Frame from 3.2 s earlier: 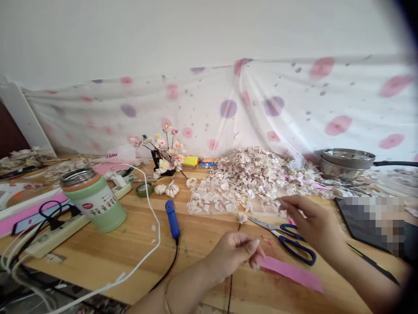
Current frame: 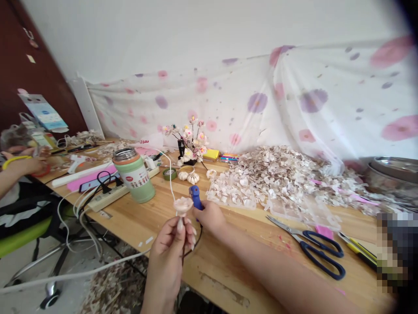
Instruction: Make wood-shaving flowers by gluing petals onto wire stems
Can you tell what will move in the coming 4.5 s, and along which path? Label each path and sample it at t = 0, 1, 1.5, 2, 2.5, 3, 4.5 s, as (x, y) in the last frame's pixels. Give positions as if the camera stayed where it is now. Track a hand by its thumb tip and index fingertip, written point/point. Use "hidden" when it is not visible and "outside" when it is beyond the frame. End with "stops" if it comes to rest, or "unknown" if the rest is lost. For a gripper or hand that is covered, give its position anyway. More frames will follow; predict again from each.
wood-shaving flower on wire stem: (182, 208) (241, 219) (241, 220) (243, 227) stops
blue hot glue gun: (197, 199) (318, 248) (293, 257) (281, 268) (280, 264) (279, 267) (282, 265)
left hand: (189, 224)/(187, 222) (247, 233)/(240, 240) (247, 232)/(239, 246) (246, 237)/(239, 250) stops
right hand: (195, 210)/(198, 215) (294, 253)/(286, 248) (275, 266)/(276, 270) (264, 279)/(272, 279) (265, 278)/(272, 279) (265, 278)/(271, 278) (267, 273)/(276, 279)

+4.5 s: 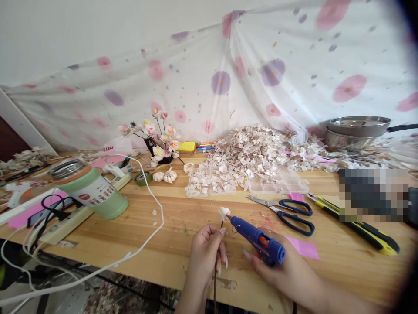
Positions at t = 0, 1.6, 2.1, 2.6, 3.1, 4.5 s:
wood-shaving flower on wire stem: (225, 214) (162, 210) (140, 207) (211, 183) (238, 195) (241, 200)
blue hot glue gun: (259, 241) (238, 220) (195, 210) (165, 203) stops
left hand: (225, 226)/(222, 239) (165, 230)/(164, 245) (147, 223)/(146, 238) (213, 199)/(213, 211) (238, 202)/(239, 214) (238, 206)/(241, 219)
right hand: (248, 252)/(257, 255) (228, 230)/(229, 232) unknown

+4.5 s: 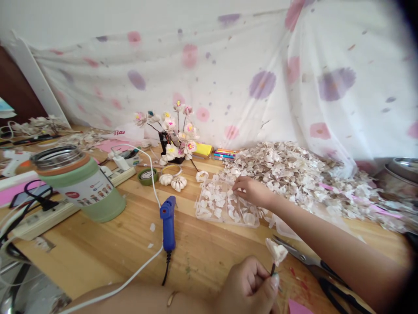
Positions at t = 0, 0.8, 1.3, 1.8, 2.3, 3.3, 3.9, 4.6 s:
wood-shaving flower on wire stem: (276, 254) (258, 227) (275, 251) (276, 255) (277, 255) (271, 241) (270, 243) (274, 249)
pale wood-shaving petal: hidden (247, 188) (301, 227) (293, 260) (288, 256) (282, 243) (280, 246) (286, 253)
left hand: (279, 272)/(271, 282) (265, 249)/(256, 263) (270, 268)/(264, 280) (273, 274)/(267, 285) (273, 274)/(266, 284) (259, 256)/(266, 267) (261, 257)/(264, 267) (270, 264)/(262, 275)
right hand: (237, 193)/(233, 195) (248, 198)/(248, 193) (310, 236)/(325, 223) (295, 262)/(312, 243) (295, 263)/(303, 236) (302, 251)/(292, 252) (296, 243)/(277, 245) (304, 249)/(284, 255)

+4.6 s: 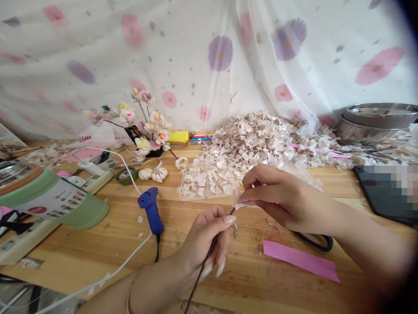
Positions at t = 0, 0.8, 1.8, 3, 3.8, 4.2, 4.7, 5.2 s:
wood-shaving flower on wire stem: (238, 205) (238, 204) (213, 230) (261, 258) (257, 270) stops
left hand: (233, 217)/(228, 227) (230, 216)/(227, 229) (218, 225)/(223, 238) (237, 242)/(238, 244) (235, 237)/(252, 228) (240, 225)/(237, 235) (239, 225)/(231, 235) (230, 216)/(222, 232)
right hand: (254, 197)/(240, 206) (262, 198)/(244, 206) (286, 178)/(269, 179) (253, 191)/(252, 194) (249, 204)/(247, 203) (237, 225)/(239, 225) (237, 232)/(243, 230) (233, 229)/(241, 226)

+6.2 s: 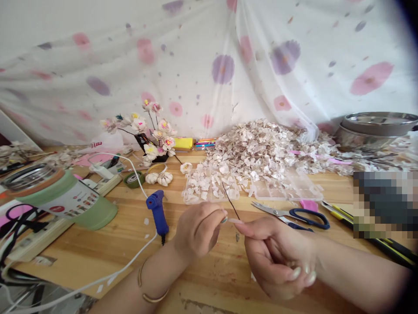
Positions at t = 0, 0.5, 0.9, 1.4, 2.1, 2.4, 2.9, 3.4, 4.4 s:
wood-shaving flower on wire stem: (253, 275) (253, 275) (253, 275) (253, 275) (253, 275) (253, 275) (297, 188) (229, 163) (282, 187)
left hand: (219, 220)/(228, 215) (226, 222)/(233, 212) (224, 223)/(236, 215) (230, 219)/(229, 235) (232, 225)/(231, 237) (267, 311)/outside (229, 213)/(226, 197) (236, 219)/(245, 225) (244, 239)/(251, 247)
right hand: (235, 218)/(293, 268) (231, 214)/(284, 258) (233, 218)/(272, 256) (231, 231)/(265, 244) (232, 203)/(246, 222) (250, 214)/(235, 223) (246, 207)/(243, 216) (227, 215)/(224, 211) (203, 173)/(198, 174)

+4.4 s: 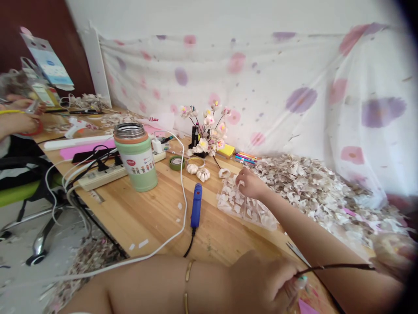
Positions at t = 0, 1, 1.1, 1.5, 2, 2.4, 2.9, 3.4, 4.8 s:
wood-shaving flower on wire stem: (389, 257) (332, 207) (286, 182) (359, 242) (390, 275) (392, 286) (408, 287) (336, 303) (346, 310)
left hand: (303, 286)/(303, 297) (292, 259)/(290, 283) (284, 248)/(281, 271) (302, 281)/(295, 294) (298, 288)/(294, 292) (303, 299)/(299, 294) (308, 300)/(296, 297) (305, 313)/(292, 301) (309, 313)/(303, 299)
right hand: (241, 186)/(235, 185) (242, 184)/(241, 186) (248, 188)/(247, 190) (254, 199)/(252, 200) (232, 191)/(229, 188) (237, 185)/(238, 186) (238, 193)/(231, 193) (233, 191)/(230, 189) (235, 196)/(229, 191)

